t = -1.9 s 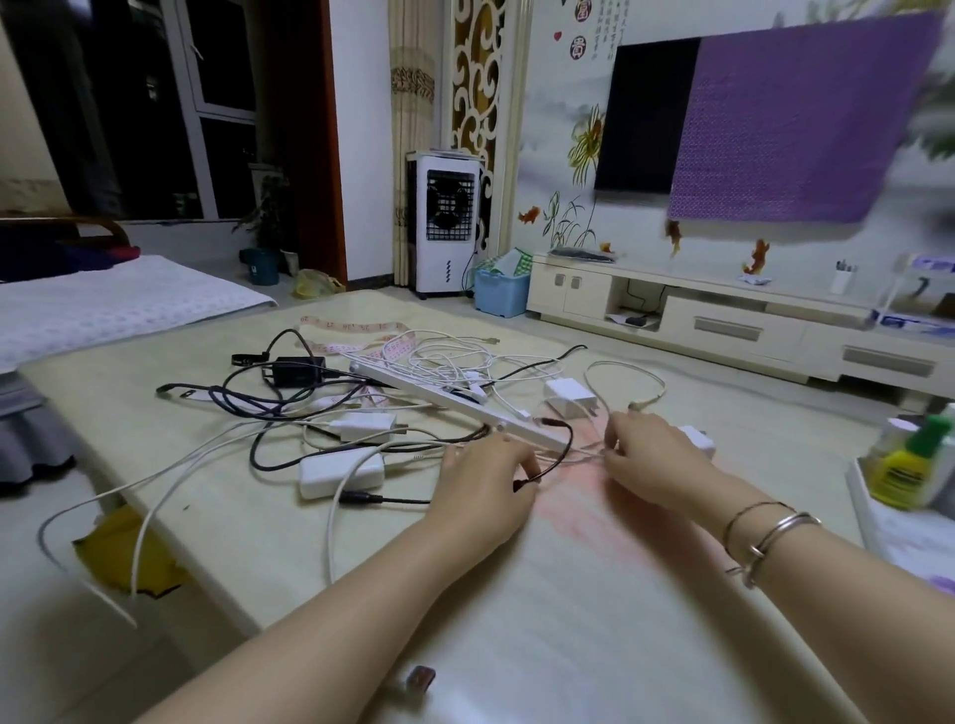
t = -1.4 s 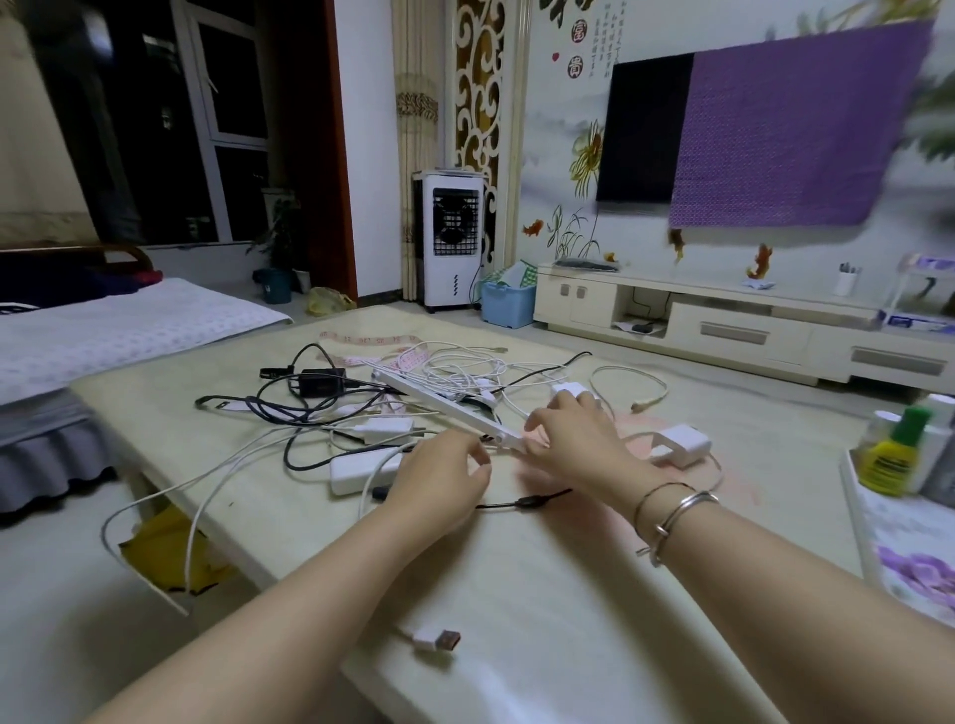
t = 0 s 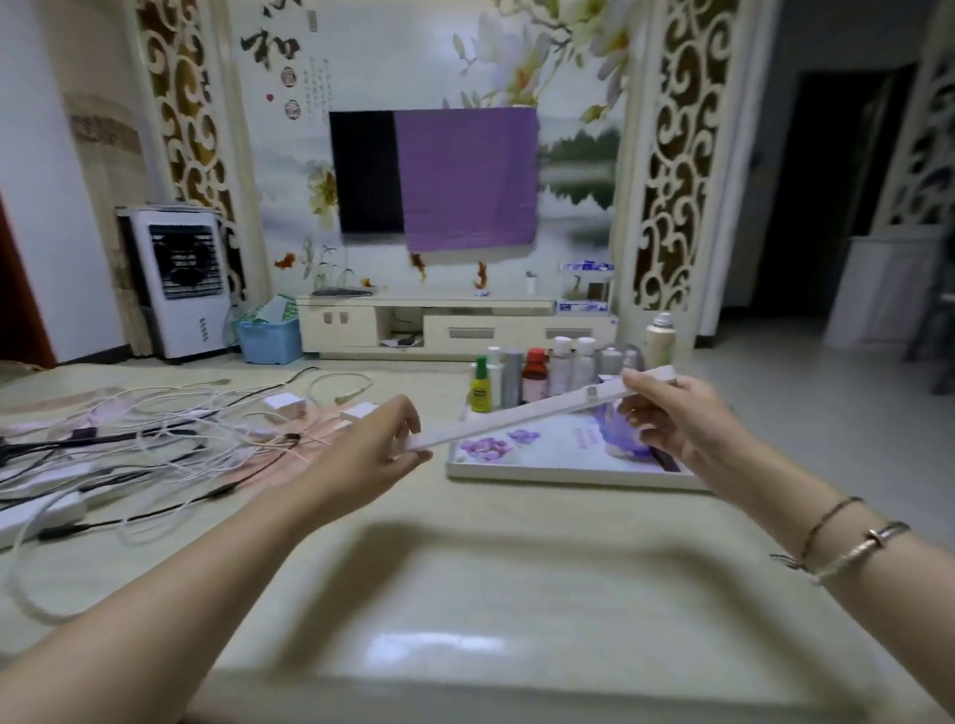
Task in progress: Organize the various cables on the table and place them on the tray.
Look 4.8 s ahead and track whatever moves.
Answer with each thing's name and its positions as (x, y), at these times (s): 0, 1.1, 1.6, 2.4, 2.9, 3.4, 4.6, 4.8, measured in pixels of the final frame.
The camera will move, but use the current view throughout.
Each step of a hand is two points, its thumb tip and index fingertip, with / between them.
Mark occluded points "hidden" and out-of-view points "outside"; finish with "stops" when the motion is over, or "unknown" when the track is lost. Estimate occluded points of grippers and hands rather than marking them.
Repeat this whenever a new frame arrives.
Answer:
white LED light bar with attached USB cord: (540, 408) (575, 459) (599, 460) (590, 462) (596, 464) (585, 463) (445, 358) (447, 362)
left hand: (427, 446)/(413, 432) (493, 447)/(489, 451) (534, 448)/(535, 448) (546, 452)/(559, 448) (538, 449)/(548, 446) (503, 434)/(513, 426) (390, 295)/(407, 296) (412, 278)/(430, 277)
right hand: (617, 371)/(620, 388) (686, 447)/(668, 453) (702, 434)/(698, 450) (686, 444)/(694, 465) (722, 408)/(736, 397) (698, 418)/(711, 388) (416, 376)/(420, 366) (416, 379)/(416, 386)

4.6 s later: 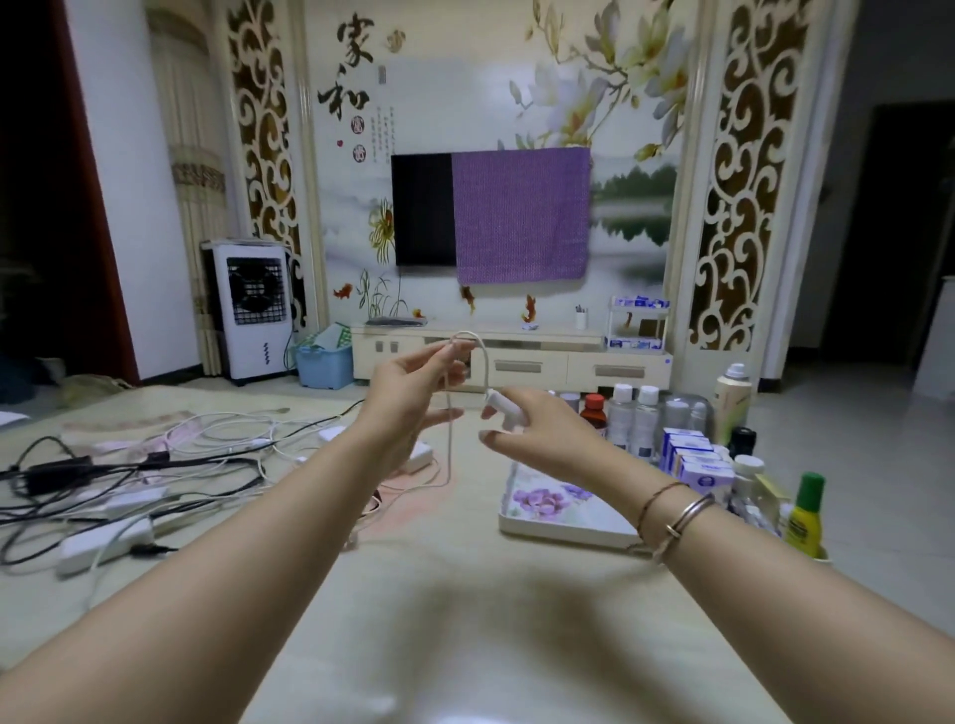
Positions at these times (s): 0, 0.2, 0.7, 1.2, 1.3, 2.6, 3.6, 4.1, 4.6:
white LED light bar with attached USB cord: (510, 411) (513, 415) (574, 469) (661, 467) (713, 467) (605, 532) (603, 490) (617, 483) (617, 465)
left hand: (460, 346)/(477, 347) (484, 331)/(502, 330) (447, 344)/(465, 339) (441, 487)/(459, 453) (467, 544)/(486, 493) (460, 321)/(473, 330) (485, 446)/(504, 470) (368, 444)/(390, 465) (433, 469)/(441, 482)
right hand: (481, 428)/(484, 418) (481, 432)/(480, 439) (478, 439)/(473, 447) (488, 497)/(511, 487) (512, 552)/(535, 524) (444, 459)/(458, 472) (486, 376)/(476, 410) (519, 357)/(520, 386) (520, 416)/(495, 430)

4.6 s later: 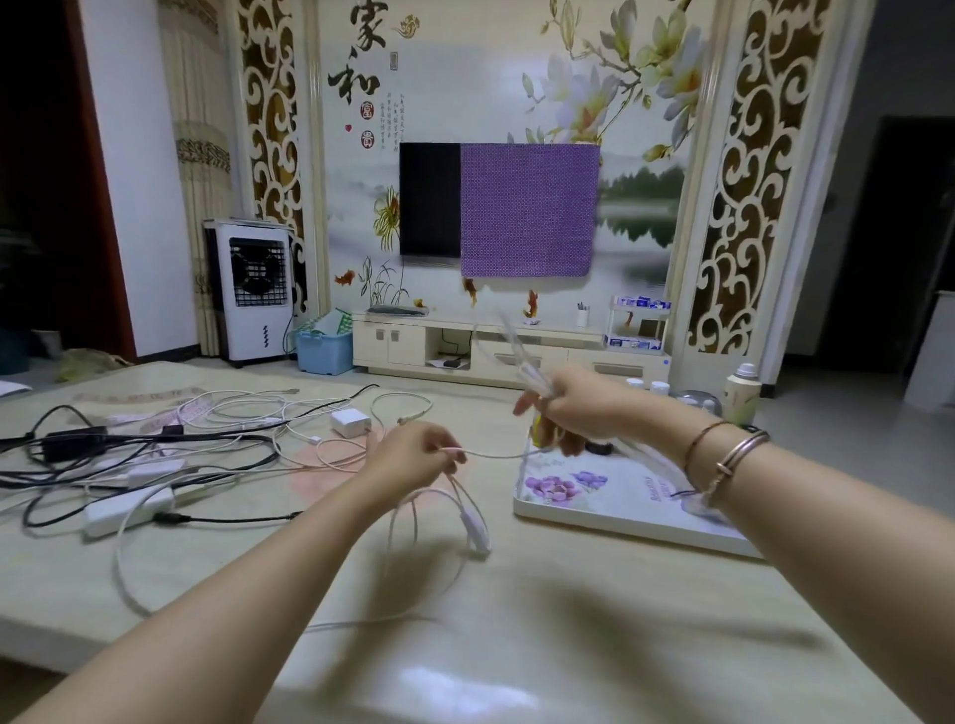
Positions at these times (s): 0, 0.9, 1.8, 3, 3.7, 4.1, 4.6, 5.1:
white LED light bar with attached USB cord: (639, 452) (624, 507) (635, 504) (584, 517) (609, 514) (620, 505) (612, 513) (602, 507)
left hand: (456, 450)/(464, 463) (467, 443)/(468, 445) (468, 374)/(476, 410) (438, 345)/(436, 379) (453, 448)/(469, 474) (487, 463)/(488, 465) (410, 394)/(425, 387) (439, 398)/(451, 374)
right hand: (545, 401)/(521, 414) (496, 462)/(490, 481) (495, 444)/(498, 427) (435, 437)/(454, 441) (458, 376)/(461, 401) (477, 370)/(490, 392) (437, 420)/(464, 425) (445, 441)/(455, 439)

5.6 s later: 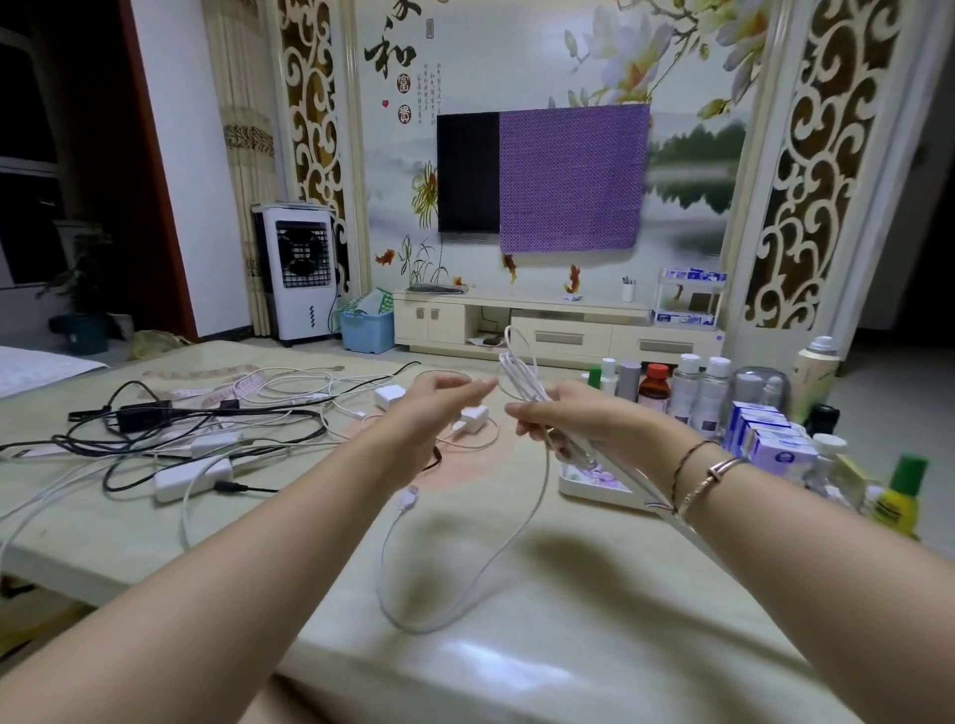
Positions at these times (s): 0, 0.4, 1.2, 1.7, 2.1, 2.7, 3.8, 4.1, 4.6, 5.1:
white LED light bar with attached USB cord: (649, 496) (699, 516) (707, 519) (644, 479) (673, 484) (699, 499) (731, 464) (726, 481) (741, 490) (746, 491)
left hand: (498, 382)/(480, 386) (483, 577)/(481, 571) (545, 588)/(523, 583) (493, 410)/(495, 401) (487, 363)/(481, 358) (506, 333)/(516, 325) (533, 385)/(534, 389) (540, 397)/(538, 405) (572, 413)/(556, 406) (584, 432)/(587, 405)
right hand: (503, 408)/(520, 432) (527, 375)/(552, 402) (530, 362)/(552, 389) (496, 452)/(506, 445) (504, 398)/(512, 387) (544, 381)/(558, 396) (594, 421)/(578, 403) (576, 430)/(579, 416) (578, 459)/(601, 444) (607, 480)/(612, 464)

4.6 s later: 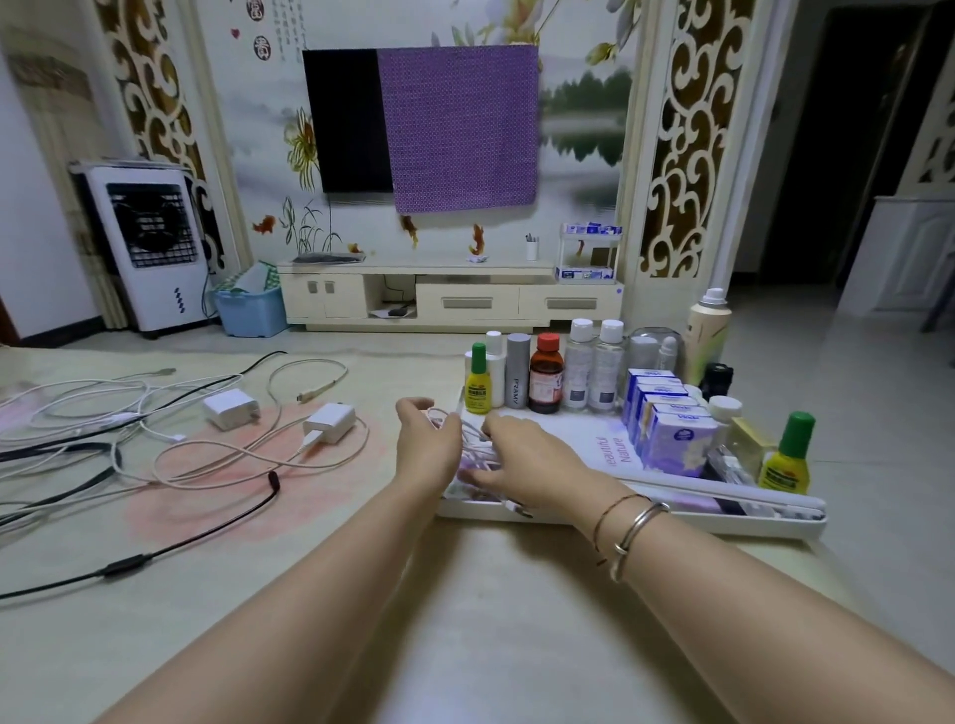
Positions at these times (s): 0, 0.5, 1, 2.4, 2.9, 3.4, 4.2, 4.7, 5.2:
white LED light bar with attached USB cord: (642, 478) (646, 482) (560, 454) (652, 467) (657, 490) (668, 503) (623, 501) stops
left hand: (448, 408)/(430, 401) (466, 427)/(468, 393) (496, 427)/(486, 430) (511, 472)/(498, 417) (474, 426)/(466, 380) (512, 437)/(512, 399) (547, 445)/(538, 426) (552, 443)/(533, 411) (558, 449)/(538, 416)
right hand: (458, 466)/(486, 441) (486, 497)/(493, 473) (567, 491)/(550, 498) (592, 452)/(591, 445) (587, 482)/(592, 479) (564, 496)/(566, 499) (649, 492)/(637, 492) (692, 471)/(692, 461) (703, 474)/(711, 501)

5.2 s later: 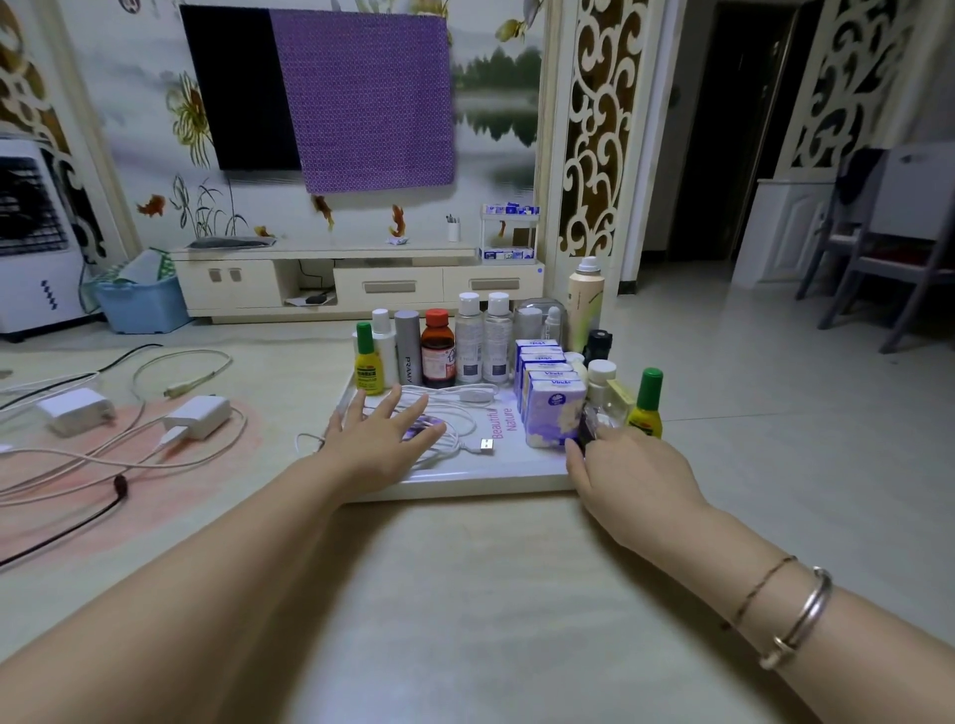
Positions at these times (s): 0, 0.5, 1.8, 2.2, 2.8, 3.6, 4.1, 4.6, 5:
white LED light bar with attached USB cord: (500, 464) (492, 469) (451, 490) (423, 495) stops
white charger with white cable: (197, 417) (197, 417) (197, 417) (197, 417) (188, 426) (216, 450) (268, 405) (269, 469) (276, 507)
left hand: (441, 423)/(427, 392) (425, 410)/(422, 381) (306, 465)/(324, 431) (20, 514)/(52, 491) outside (83, 425)/(82, 426) (78, 419)/(61, 425) (123, 474)/(90, 479) (189, 429)/(214, 456)
right hand: (568, 434)/(581, 460) (546, 431)/(555, 436) (335, 439)/(361, 467) (219, 439)/(185, 432) (168, 424)/(160, 408) (153, 494)/(184, 455) (214, 412)/(225, 424) (224, 419)/(239, 440) (224, 479)/(178, 466)

